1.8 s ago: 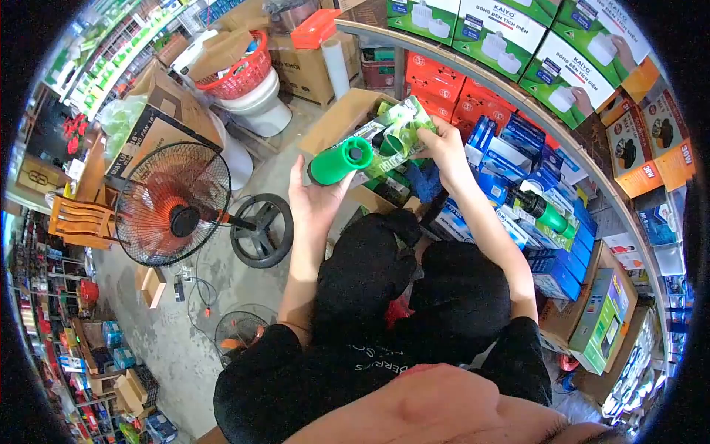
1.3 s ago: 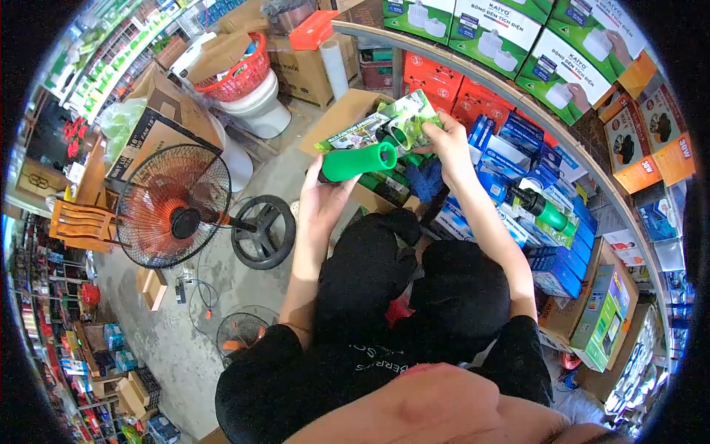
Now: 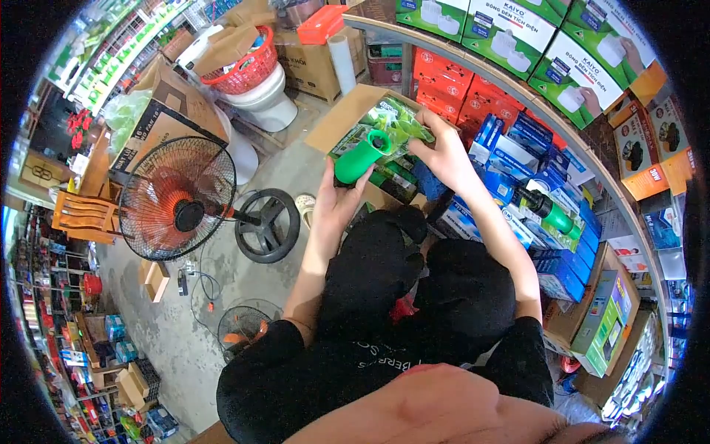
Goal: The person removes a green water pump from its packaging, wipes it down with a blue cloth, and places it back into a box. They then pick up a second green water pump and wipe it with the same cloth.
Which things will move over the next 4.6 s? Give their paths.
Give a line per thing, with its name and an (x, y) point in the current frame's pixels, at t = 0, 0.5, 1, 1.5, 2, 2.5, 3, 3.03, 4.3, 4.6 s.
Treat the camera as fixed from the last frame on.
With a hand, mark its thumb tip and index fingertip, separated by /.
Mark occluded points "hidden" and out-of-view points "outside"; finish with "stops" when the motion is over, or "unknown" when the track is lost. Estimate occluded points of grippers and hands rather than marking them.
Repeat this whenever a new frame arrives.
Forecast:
green and black water pump: (358, 159) (356, 159) (354, 154) (354, 155) (342, 164) (373, 172) (380, 176) (382, 177) (406, 158) (404, 160)
green printed packaging card: (388, 127) (387, 126) (382, 122) (378, 124) (345, 149) (368, 123) (371, 137) (370, 139) (384, 144) (384, 149)
left hand: (329, 160)/(350, 154) (323, 156)/(347, 148) (312, 153)/(336, 141) (313, 154)/(339, 140) (326, 164)/(317, 148) (398, 191)/(370, 153) (402, 196)/(376, 157) (402, 197)/(377, 157) (397, 194)/(383, 158) (402, 193)/(387, 153)
right hand: (412, 145)/(416, 127) (391, 155)/(411, 111) (395, 167)/(418, 105) (392, 164)/(411, 108) (402, 157)/(404, 113) (395, 161)/(382, 129) (391, 152)/(388, 113) (392, 151)/(390, 111) (428, 114)/(417, 113) (423, 112)/(412, 114)

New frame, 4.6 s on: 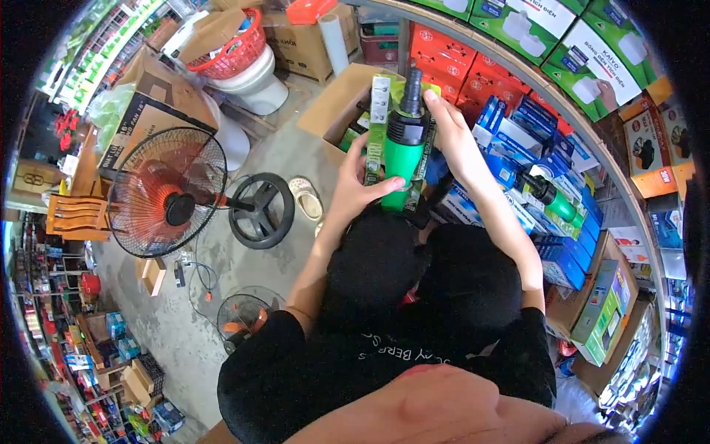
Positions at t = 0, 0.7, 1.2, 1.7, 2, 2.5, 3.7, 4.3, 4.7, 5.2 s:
green and black water pump: (405, 144) (401, 155) (513, 200) (487, 208) (495, 210) (501, 207) stops
green printed packaging card: (383, 133) (398, 132) (509, 175) (513, 203) (494, 211) (501, 216) stops
blue cloth: (437, 169) (437, 169) (437, 169) (437, 169) (437, 169) (437, 169) (467, 168) (483, 173) (477, 176) (465, 179)
left hand: (403, 181)/(386, 138) (406, 173)/(393, 142) (417, 171)/(419, 151) (414, 175)/(417, 161) (412, 177)/(414, 166) (408, 179)/(411, 169) (418, 175)/(419, 167) (391, 120)/(389, 127) (384, 118)/(379, 124) (378, 119)/(372, 125)
right hand: (428, 94)/(414, 95) (418, 152)/(414, 138) (523, 197)/(519, 176) (487, 216)/(500, 186) (502, 218)/(507, 194) (545, 210)/(555, 190) (447, 171)/(452, 157) (488, 183)/(481, 169) (491, 186)/(483, 170) (493, 195)/(486, 179)

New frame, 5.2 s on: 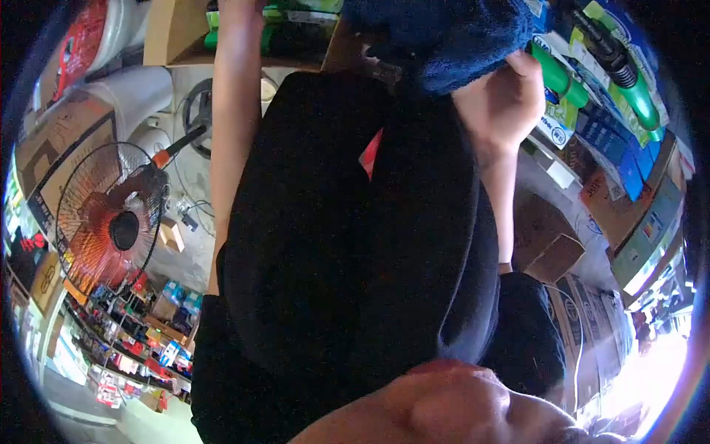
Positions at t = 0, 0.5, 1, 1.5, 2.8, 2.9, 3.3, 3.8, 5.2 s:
green and black water pump: hidden outside (207, 20) outside (256, 1) (261, 1) outside outside (196, 13)
blue cloth: (444, 39) outside (204, 23) hidden hidden hidden hidden hidden hidden
left hand: outside outside (225, 10)/outside outside (282, 3)/outside (278, 2)/outside (259, 13)/outside (253, 13)/outside outside
right hand: (522, 57)/(500, 20) (296, 42)/outside outside unknown

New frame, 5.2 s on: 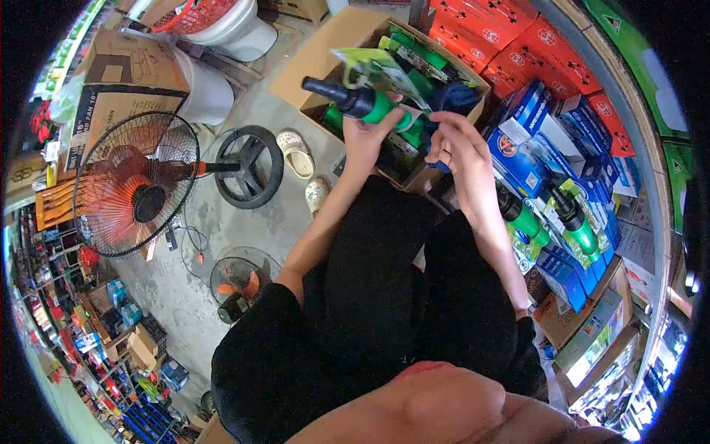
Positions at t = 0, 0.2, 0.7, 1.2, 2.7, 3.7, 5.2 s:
green and black water pump: (372, 107) (355, 109) (368, 112) (344, 122) (389, 170) (400, 139) (408, 151)
green printed packaging card: (383, 75) (363, 81) (378, 88) (381, 85) (354, 96) stops
blue cloth: (455, 100) (455, 100) (455, 100) (455, 100) (397, 130) (413, 139) (431, 128)
left hand: (401, 111)/(389, 96) (370, 103)/(365, 93) (366, 107)/(373, 96) (320, 111)/(349, 99) (414, 170)/(406, 121) (409, 176)/(407, 133) (422, 183)/(423, 142)
right hand: (448, 128)/(434, 118) (421, 136)/(423, 122) (401, 145)/(409, 117) (415, 134)/(430, 107) (430, 82)/(439, 99) (422, 132)/(421, 110) (459, 122)/(464, 106)

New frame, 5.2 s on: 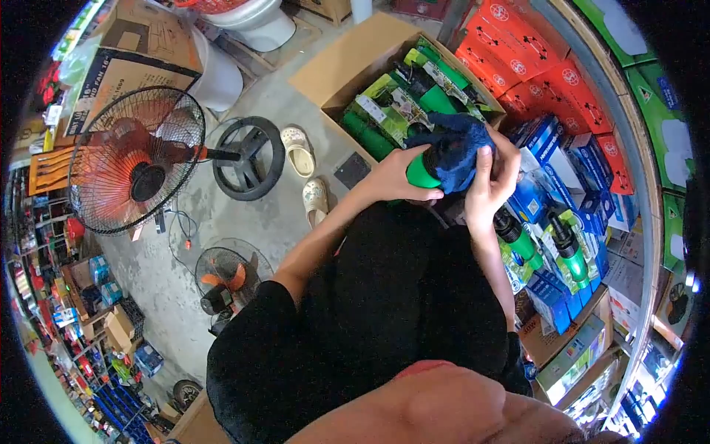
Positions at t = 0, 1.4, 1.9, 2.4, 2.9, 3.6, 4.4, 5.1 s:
green and black water pump: (428, 166) (368, 235) (382, 237) (435, 282) (326, 338) outside (340, 324) (384, 345)
blue cloth: (457, 149) (379, 185) (399, 185) (531, 178) (228, 257) (468, 389) (375, 331) (409, 246)
left hand: (437, 198)/(441, 159) outside outside (362, 343)/(300, 278) (363, 400)/(368, 361) outside/(389, 439) (355, 382)/(366, 370) (323, 353)/(396, 373)
right hand: (483, 147)/(488, 132) (417, 173)/(417, 125) (435, 176)/(434, 136) (671, 226)/(612, 74) (531, 200)/(339, 188) (549, 365)/(413, 319) (381, 367)/(386, 208) (519, 245)/(474, 173)

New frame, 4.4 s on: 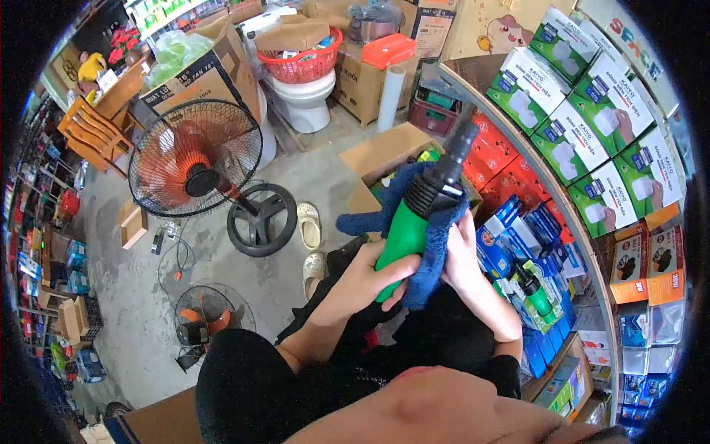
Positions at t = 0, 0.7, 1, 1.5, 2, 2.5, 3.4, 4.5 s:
green and black water pump: (415, 216) (433, 231) (448, 251) (435, 239) (435, 232) (443, 232) (427, 244) (449, 234)
blue cloth: (427, 228) (436, 205) (482, 235) (455, 229) (457, 230) (461, 230) hidden (468, 206)
left hand: (417, 258)/(414, 273) (399, 243)/(432, 274) (424, 288)/(429, 256) (386, 263)/(431, 295) (412, 301)/(423, 292) (423, 294)/(426, 295) (383, 266)/(425, 286) (424, 297)/(428, 294)
right hand: (438, 222)/(430, 183) (479, 192)/(461, 177) (498, 211)/(457, 192) (460, 202)/(432, 191) (446, 212)/(433, 193) (467, 201)/(438, 194) unknown

